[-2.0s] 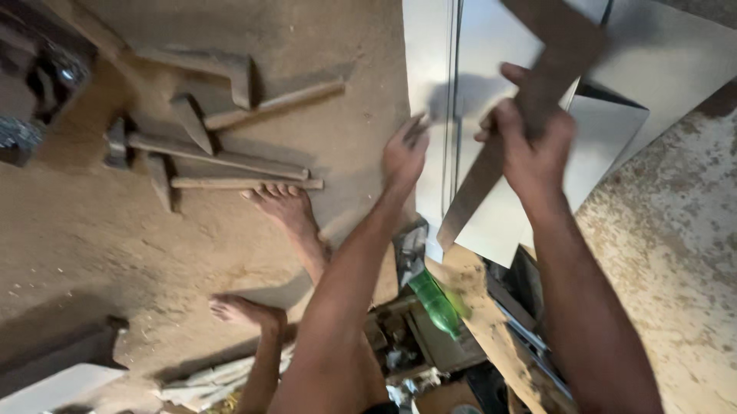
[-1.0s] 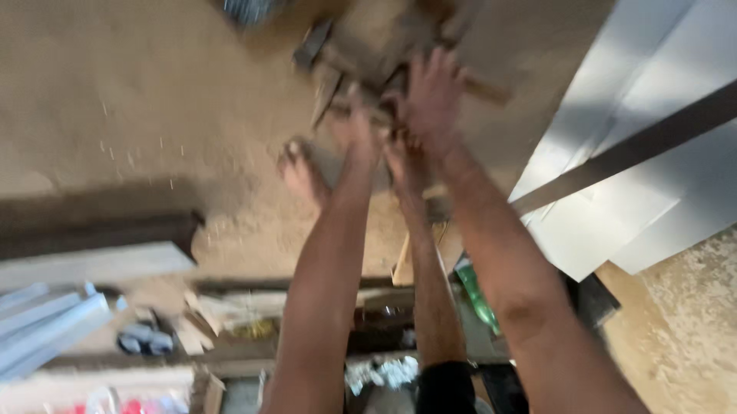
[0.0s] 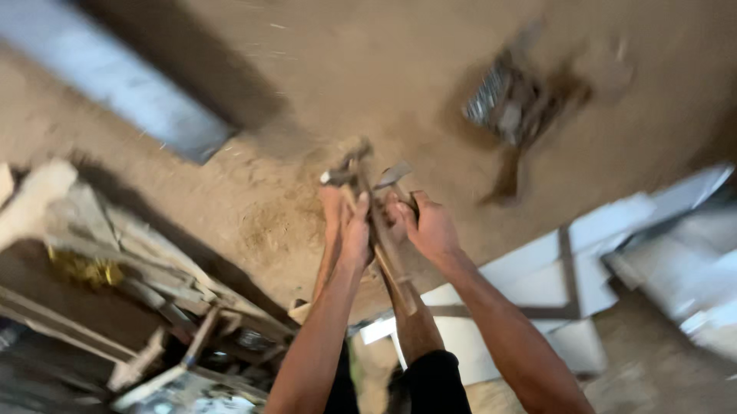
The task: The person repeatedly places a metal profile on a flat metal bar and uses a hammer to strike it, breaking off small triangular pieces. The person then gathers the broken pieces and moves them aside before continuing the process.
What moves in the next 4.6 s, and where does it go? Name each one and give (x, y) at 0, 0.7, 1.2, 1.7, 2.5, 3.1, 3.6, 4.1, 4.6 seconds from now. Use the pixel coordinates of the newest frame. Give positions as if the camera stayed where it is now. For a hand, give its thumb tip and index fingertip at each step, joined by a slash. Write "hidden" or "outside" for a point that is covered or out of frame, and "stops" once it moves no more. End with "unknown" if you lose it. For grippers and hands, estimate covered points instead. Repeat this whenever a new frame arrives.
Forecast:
bunch of three wooden-handled hammers: (374, 219) (321, 283) (313, 268) (281, 316) (287, 279) (284, 282) (259, 296) (135, 271) hidden
left hand: (364, 192)/(356, 180) (314, 263)/(302, 254) (296, 258)/(288, 244) (267, 276)/(269, 267) (268, 247)/(292, 236) (289, 266)/(296, 261) (270, 284)/(255, 267) (149, 266)/(114, 219) unknown
right hand: (393, 204)/(404, 196) (194, 139)/(207, 130) (323, 242)/(333, 231) (62, 117)/(77, 94) (295, 273)/(298, 259) (253, 254)/(268, 243) outside (116, 240)/(137, 252) unknown

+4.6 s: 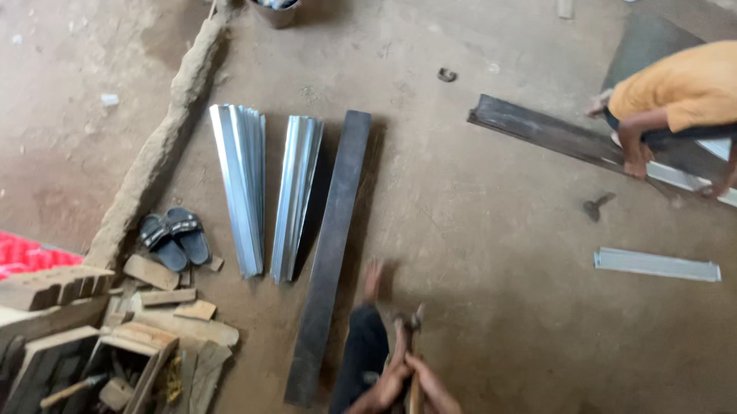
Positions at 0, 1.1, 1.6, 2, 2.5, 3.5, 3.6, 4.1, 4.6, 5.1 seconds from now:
bunch of three wooden-handled hammers: (407, 360) outside outside outside outside outside outside outside stops
left hand: (412, 360)/(399, 326) outside outside outside outside outside outside outside outside outside
right hand: (406, 345)/(389, 353) outside outside outside outside outside outside outside outside outside

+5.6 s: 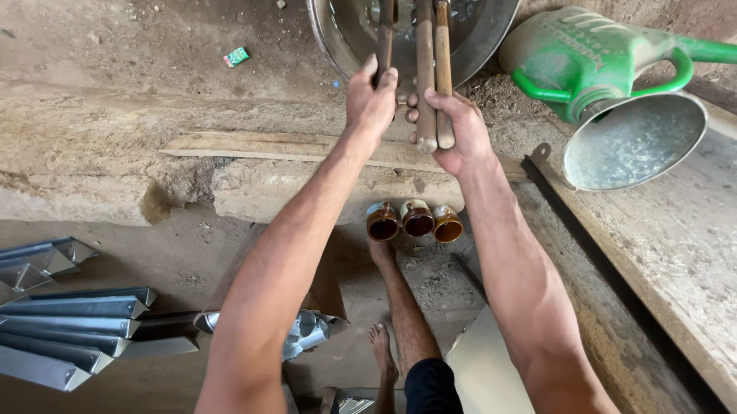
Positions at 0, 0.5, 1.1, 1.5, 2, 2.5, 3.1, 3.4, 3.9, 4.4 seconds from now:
bunch of three wooden-handled hammers: (418, 60) (407, 58) (404, 66) (441, 142) (360, 400) outside outside outside outside outside
left hand: (401, 48)/(387, 29) (399, 46)/(390, 30) (407, 32)/(411, 25) (435, 175)/(412, 116) outside/(325, 335) outside outside outside outside outside
right hand: (426, 86)/(413, 76) (412, 71)/(403, 72) (399, 60)/(385, 60) (451, 174)/(435, 164) outside outside outside outside outside outside

